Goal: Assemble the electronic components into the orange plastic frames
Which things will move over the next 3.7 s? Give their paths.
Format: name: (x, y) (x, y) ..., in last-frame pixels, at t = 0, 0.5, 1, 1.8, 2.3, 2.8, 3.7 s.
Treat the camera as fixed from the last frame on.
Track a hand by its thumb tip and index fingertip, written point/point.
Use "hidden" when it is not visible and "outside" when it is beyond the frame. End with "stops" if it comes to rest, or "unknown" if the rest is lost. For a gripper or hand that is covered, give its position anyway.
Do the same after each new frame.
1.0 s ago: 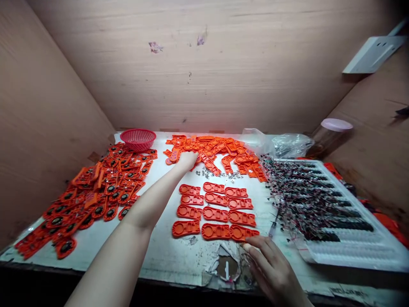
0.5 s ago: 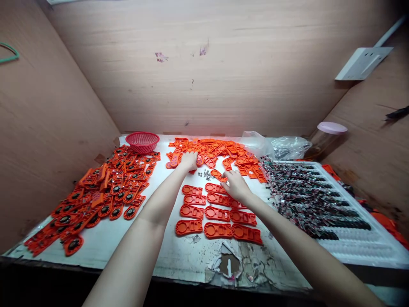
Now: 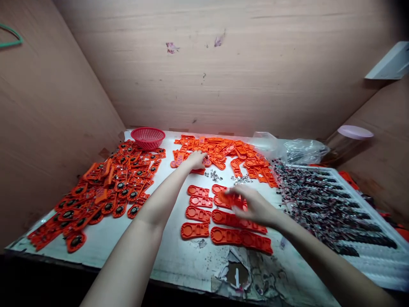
orange plastic frame: (229, 200) (226, 246) stops
orange plastic frame: (202, 161) (198, 154) (196, 255) (196, 246) (195, 244) (196, 240) (196, 240)
orange plastic frame: hidden hidden (230, 167) (257, 253) (261, 249) (267, 268) (267, 268)
left hand: (206, 167)/(207, 159) (201, 163)/(203, 150) (192, 263)/(190, 251) (203, 250)/(207, 238) (187, 251)/(189, 237) (189, 249)/(191, 242) (189, 250)/(191, 245)
right hand: (235, 207)/(226, 199) (247, 249)/(236, 239) (221, 166)/(222, 162) (261, 263)/(253, 261) (284, 264)/(279, 252) (291, 258)/(289, 254) (294, 256)/(294, 260)

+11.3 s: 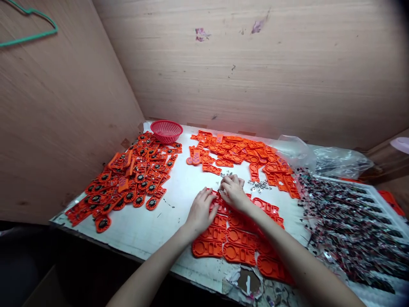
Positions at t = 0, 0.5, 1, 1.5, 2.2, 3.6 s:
left hand: (218, 202)/(219, 196) (223, 213)/(219, 197) (222, 214)/(219, 198) (223, 214)/(219, 198) (224, 216)/(220, 198) (232, 233)/(224, 209)
right hand: (222, 190)/(221, 191) (221, 191)/(220, 192) (220, 192)/(219, 192) (218, 191)/(220, 193) (218, 186)/(225, 185) (223, 199)/(223, 202)

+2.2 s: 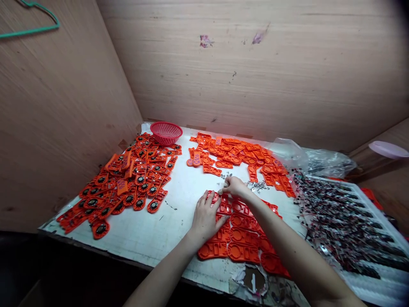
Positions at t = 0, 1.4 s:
left hand: (228, 217)/(223, 200) (237, 234)/(228, 210)
right hand: (220, 189)/(226, 187) (225, 200)/(226, 203)

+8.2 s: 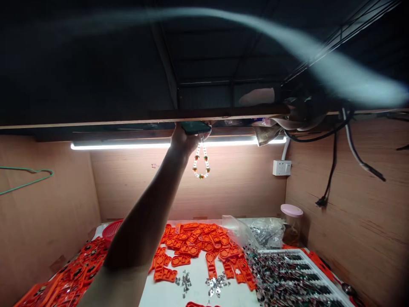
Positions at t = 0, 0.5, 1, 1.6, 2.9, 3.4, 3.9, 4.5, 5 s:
left hand: (183, 117)/(196, 112) (202, 118)/(197, 114) (201, 125)/(198, 130) outside outside outside outside outside outside

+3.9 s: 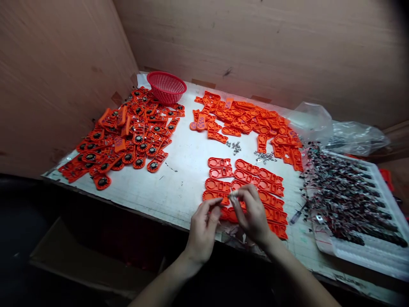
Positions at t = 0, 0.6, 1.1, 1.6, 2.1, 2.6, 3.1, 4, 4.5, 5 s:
small metal contact: (230, 197) (222, 180) (221, 181) (221, 181) (220, 180) (220, 180) hidden hidden hidden hidden
small metal contact: hidden hidden hidden hidden hidden hidden hidden (227, 207) (223, 192) (220, 193)
left hand: (222, 209)/(224, 200) (235, 217)/(225, 188) (236, 218)/(225, 188) (236, 218)/(225, 188) (234, 218)/(225, 189) (233, 219)/(225, 188) (240, 225)/(227, 187) (232, 214)/(228, 203) (229, 226)/(224, 202) (228, 226)/(223, 201)
right hand: (235, 198)/(230, 197) (225, 179)/(223, 183) (223, 181)/(222, 184) (224, 180)/(222, 183) (224, 179)/(224, 184) (222, 177)/(223, 184) (250, 157)/(249, 159) (235, 210)/(232, 212) (225, 191)/(223, 195) (224, 194)/(221, 200)

